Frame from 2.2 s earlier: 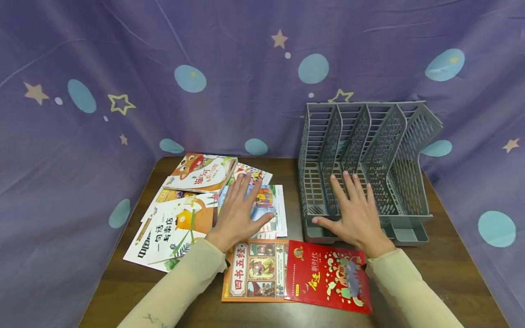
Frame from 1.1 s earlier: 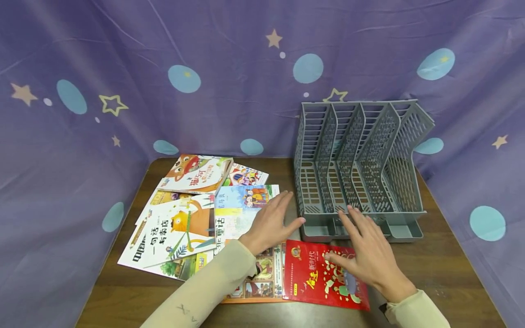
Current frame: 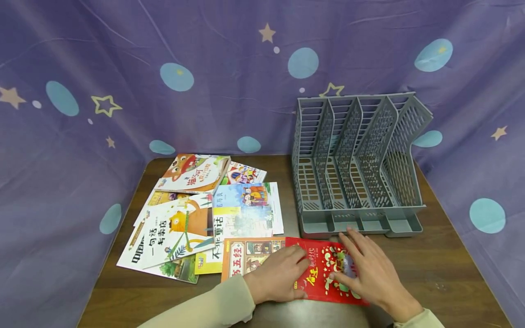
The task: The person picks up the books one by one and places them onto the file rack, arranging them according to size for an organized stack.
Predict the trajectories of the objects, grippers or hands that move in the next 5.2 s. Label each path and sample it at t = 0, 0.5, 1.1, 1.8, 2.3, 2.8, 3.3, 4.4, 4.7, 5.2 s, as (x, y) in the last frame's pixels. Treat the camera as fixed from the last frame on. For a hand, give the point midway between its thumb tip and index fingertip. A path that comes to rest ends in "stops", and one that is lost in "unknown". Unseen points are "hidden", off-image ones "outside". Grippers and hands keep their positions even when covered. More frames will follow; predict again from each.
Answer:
red book: (325, 271) (325, 271) (324, 270) (326, 270) (326, 269) (327, 267) (327, 263) (320, 249) (323, 248) (329, 248)
left hand: (303, 278) (300, 281) (298, 282) (302, 284) (301, 285) (304, 283) (302, 271) (307, 245) (313, 243) (318, 242)
right hand: (330, 256) (335, 266) (334, 267) (337, 260) (338, 260) (338, 257) (338, 250) (321, 251) (319, 255) (325, 255)

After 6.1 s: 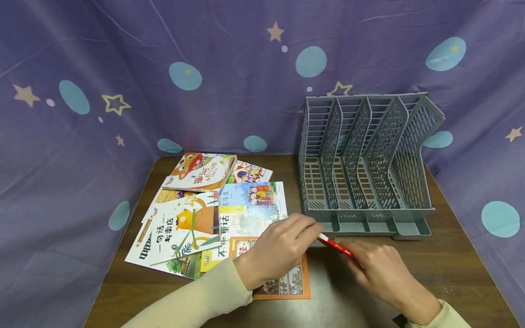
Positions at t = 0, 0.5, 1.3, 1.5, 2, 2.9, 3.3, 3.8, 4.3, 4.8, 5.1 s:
red book: (326, 241) (330, 238) (365, 215) (374, 209) (396, 196) (437, 163) (425, 157) (408, 152) (403, 151) (397, 149) (395, 150)
left hand: (311, 230) (284, 229) (252, 244) (250, 245) (248, 249) (247, 253) (245, 257) stops
right hand: (337, 253) (346, 255) (378, 235) (384, 227) (405, 214) (437, 184) (425, 173) (403, 164) (396, 163) (388, 162) (387, 164)

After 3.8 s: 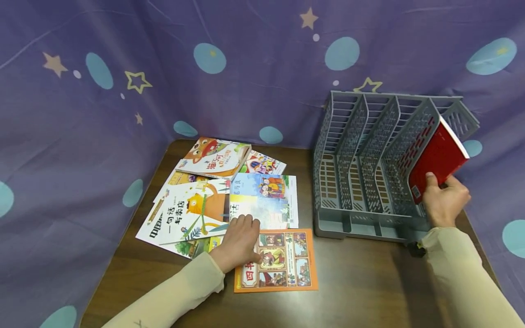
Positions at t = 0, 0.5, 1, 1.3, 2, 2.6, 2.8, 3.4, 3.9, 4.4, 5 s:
red book: (435, 159) (428, 157) (422, 155) (419, 155) (419, 157) (415, 157) (417, 158) (417, 158) (423, 160) (429, 163) (429, 161)
orange book with picture panels: (275, 260) (275, 260) (275, 260) (275, 260) (275, 260) (275, 260) (275, 260) (265, 264) (265, 264) (268, 265) (269, 255)
left hand: (253, 250) (252, 250) (253, 250) (253, 250) (253, 247) (253, 238) (253, 239) (253, 238) (255, 238) (260, 239) (262, 234)
right hand: (427, 170) (419, 169) (410, 168) (409, 169) (408, 174) (406, 172) (407, 173) (410, 171) (418, 177) (425, 184) (401, 188)

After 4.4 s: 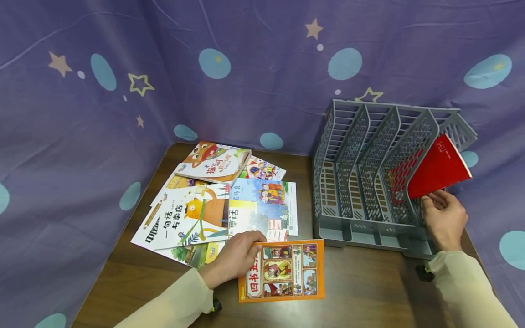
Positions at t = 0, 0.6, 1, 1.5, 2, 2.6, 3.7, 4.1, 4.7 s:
orange book with picture panels: (281, 271) (291, 261) (297, 245) (301, 228) (304, 222) (306, 217) (313, 222) (313, 226) (327, 220)
left hand: (259, 245) (262, 240) (258, 230) (258, 221) (258, 218) (261, 217) (264, 224) (265, 227) (257, 228)
right hand: (424, 193) (401, 197) (377, 203) (352, 215) (341, 223) (321, 232) (316, 238) (317, 240) (333, 237)

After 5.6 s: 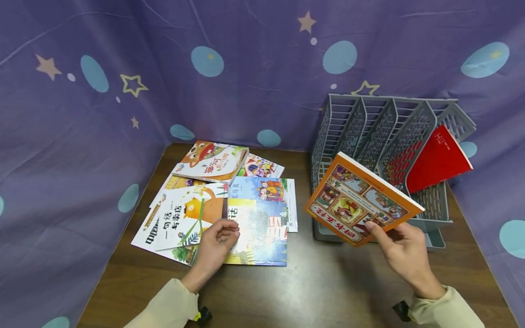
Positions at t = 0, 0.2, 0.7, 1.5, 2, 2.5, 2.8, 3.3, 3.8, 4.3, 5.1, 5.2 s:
orange book with picture panels: (359, 200) (370, 196) (409, 179) (452, 167) (464, 166) (471, 166) (472, 168) (459, 161) (439, 154) (426, 154) (419, 156) (420, 156)
left hand: (233, 229) (227, 230) (213, 234) (202, 241) (196, 241) (194, 241) (193, 239) stops
right hand: (363, 220) (374, 216) (410, 202) (452, 188) (473, 187) (478, 189) (480, 188) (459, 179) (432, 168) (421, 165) (413, 163) (413, 164)

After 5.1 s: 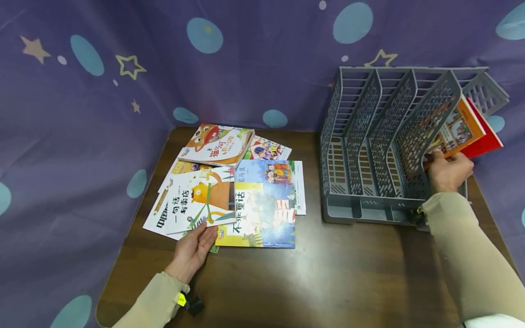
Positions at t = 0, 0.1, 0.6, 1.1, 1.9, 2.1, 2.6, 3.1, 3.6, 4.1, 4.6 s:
white picture book with orange bear: (198, 198) (198, 198) (199, 198) (198, 198) (196, 198) (194, 198) (187, 198) (180, 196) (174, 184) (176, 178) (187, 182)
left hand: (199, 222) (200, 222) (200, 222) (200, 221) (196, 219) (193, 219) (184, 215) (176, 210) (165, 201) (160, 197) (165, 195)
right hand: (432, 144) (431, 145) (434, 151) (434, 164) (444, 167) (440, 168) (423, 168) (411, 169) (408, 169) (403, 168) (395, 167)

